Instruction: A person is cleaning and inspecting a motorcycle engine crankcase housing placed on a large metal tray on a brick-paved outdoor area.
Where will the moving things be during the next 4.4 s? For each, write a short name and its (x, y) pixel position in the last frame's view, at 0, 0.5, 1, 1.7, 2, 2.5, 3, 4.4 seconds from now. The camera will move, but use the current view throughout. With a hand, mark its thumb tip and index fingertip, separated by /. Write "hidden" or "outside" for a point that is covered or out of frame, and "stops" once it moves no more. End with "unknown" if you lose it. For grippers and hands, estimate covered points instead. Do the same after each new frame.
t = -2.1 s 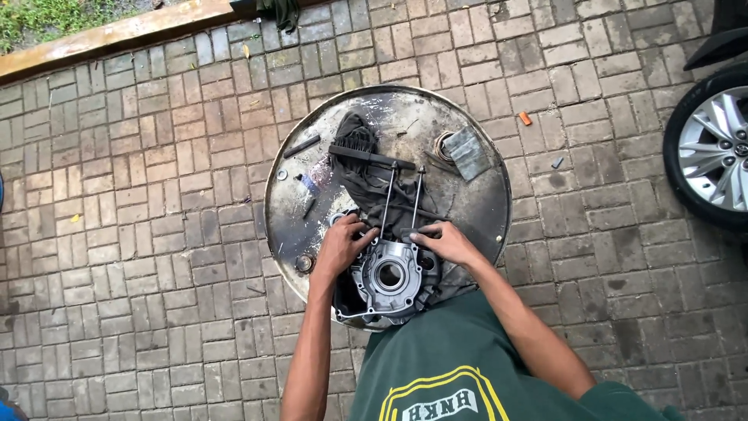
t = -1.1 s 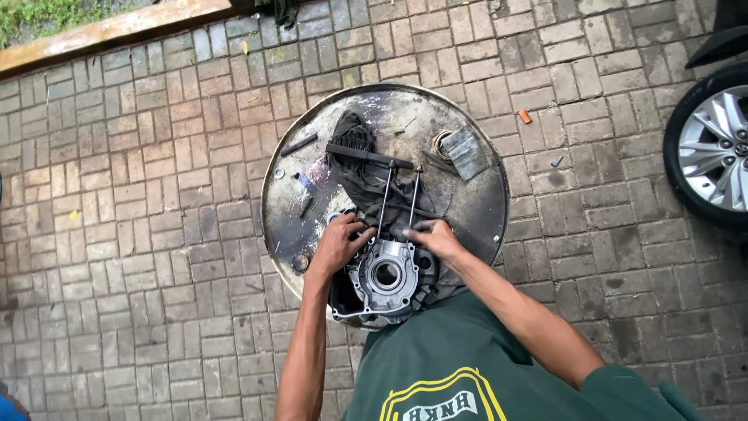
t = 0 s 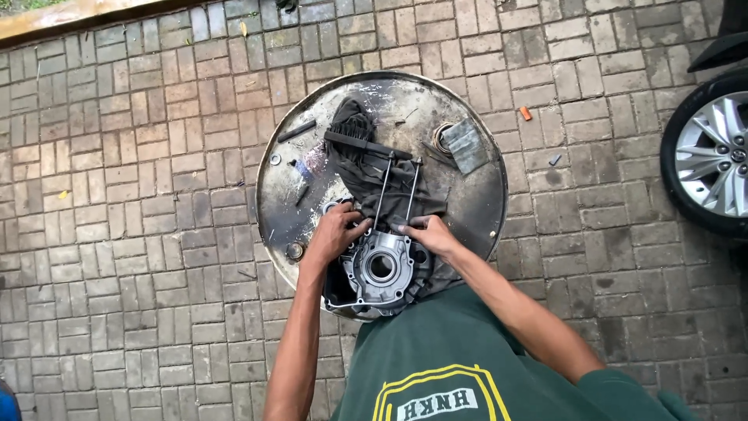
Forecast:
small folded gray sandpaper piece: (404, 229) (405, 206) (408, 194) (412, 170) (410, 185) (409, 197) (408, 215) (415, 174)
right hand: (400, 227)/(409, 223) (395, 204)/(404, 203) (401, 192)/(410, 195) (413, 166)/(421, 168) (403, 185)/(414, 187) (399, 196)/(410, 197) (399, 211)/(408, 217) (414, 175)/(417, 180)

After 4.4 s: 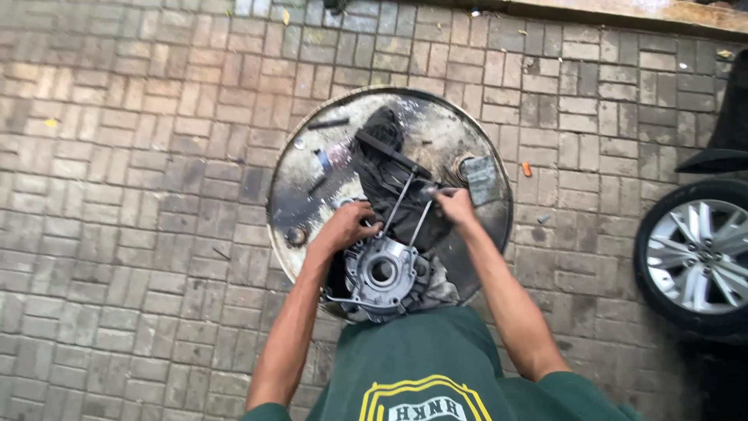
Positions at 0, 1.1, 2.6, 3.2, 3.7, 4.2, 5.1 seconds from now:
small folded gray sandpaper piece: (430, 191) (433, 189) (410, 238) (432, 194) (415, 230) (426, 206) (431, 185)
right hand: (429, 191)/(430, 197) (429, 184)/(432, 194) (407, 235)/(416, 247) (429, 191)/(437, 196) (411, 232)/(418, 245) (421, 202)/(433, 208) (426, 183)/(431, 192)

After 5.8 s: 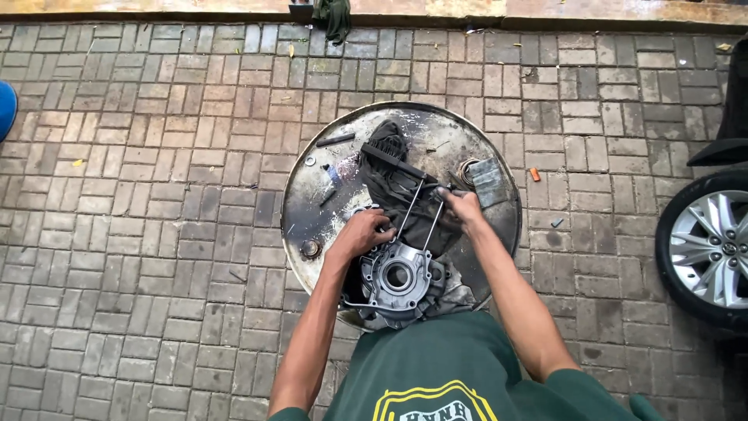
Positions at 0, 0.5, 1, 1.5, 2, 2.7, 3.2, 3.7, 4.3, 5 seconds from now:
small folded gray sandpaper piece: (443, 193) (424, 242) (446, 197) (449, 217) (445, 222) (438, 223) (444, 217) (435, 248) (454, 206) (457, 200)
right hand: (440, 190)/(444, 195) (418, 239)/(426, 246) (447, 193)/(446, 201) (451, 213)/(444, 215) (447, 203)/(437, 206) (434, 219)/(449, 221) (436, 215)/(440, 218) (428, 248)/(429, 248) (449, 203)/(448, 207) (453, 200)/(452, 199)

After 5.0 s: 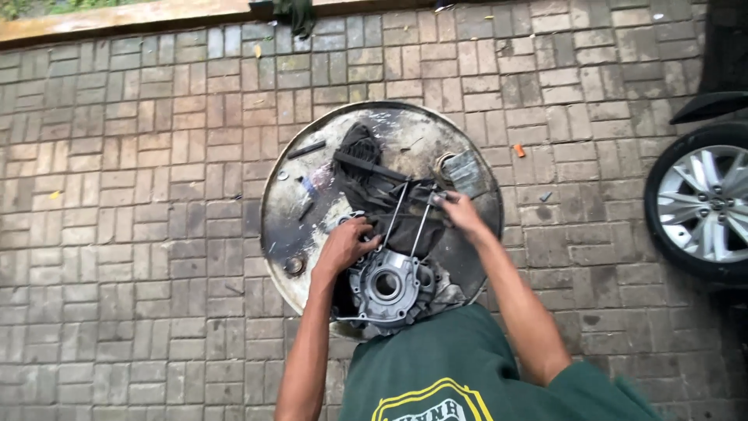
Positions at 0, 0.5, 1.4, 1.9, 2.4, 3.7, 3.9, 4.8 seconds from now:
small folded gray sandpaper piece: (437, 199) (427, 238) (441, 202) (442, 225) (453, 202) (442, 230) (439, 236) (448, 226)
right hand: (433, 199)/(433, 198) (422, 236)/(421, 238) (439, 200)/(441, 201) (440, 225)/(437, 226) (446, 204)/(448, 207) (439, 234)/(440, 239) (442, 239)/(439, 241) (443, 228)/(444, 226)

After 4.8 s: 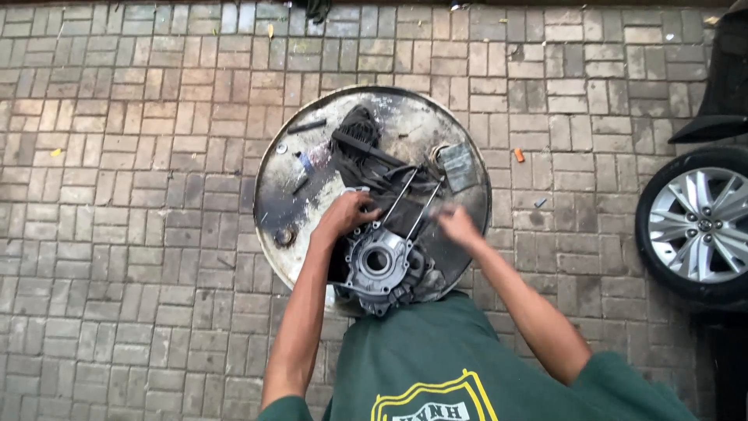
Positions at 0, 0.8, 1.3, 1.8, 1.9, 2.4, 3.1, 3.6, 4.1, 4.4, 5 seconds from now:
silver engine crankcase with two long studs: (374, 262) (371, 263) (368, 265) (365, 262) (364, 264) stops
small folded gray sandpaper piece: (435, 212) (448, 205) (425, 235) (418, 242) (416, 247) (452, 204) (440, 225) (440, 237) (441, 248) (440, 252) (433, 252)
right hand: (429, 213)/(431, 212) (442, 207)/(444, 208) (422, 237)/(423, 236) (413, 237)/(428, 239) (409, 244)/(413, 242) (448, 199)/(464, 202) (440, 218)/(435, 225) (443, 242)/(447, 240) (425, 247)/(440, 241) (428, 248)/(432, 238) (421, 256)/(434, 235)

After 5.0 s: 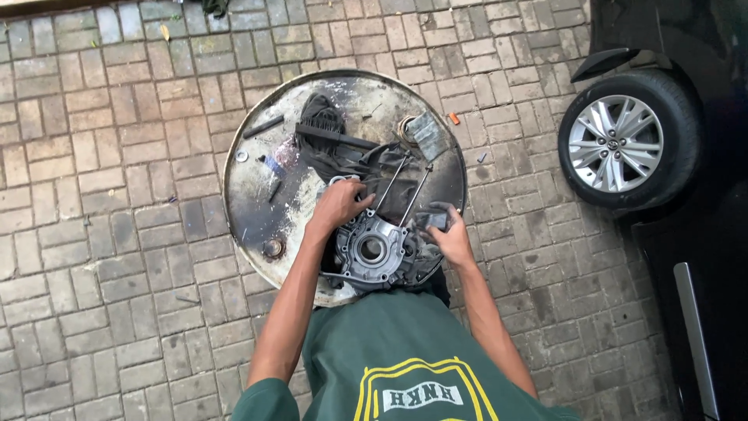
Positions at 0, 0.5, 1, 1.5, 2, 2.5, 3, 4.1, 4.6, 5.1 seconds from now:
small folded gray sandpaper piece: (437, 220) (421, 192) (403, 219) (403, 217) (406, 216) (403, 220) (406, 220) (430, 229) (412, 207) (401, 220)
right hand: (427, 227)/(433, 204) (411, 196)/(412, 188) (408, 229)/(398, 227) (409, 228)/(399, 225) (411, 233)/(397, 219) (407, 235)/(401, 221) (412, 234)/(401, 224) (424, 233)/(424, 220) (417, 221)/(405, 209) (407, 231)/(396, 215)

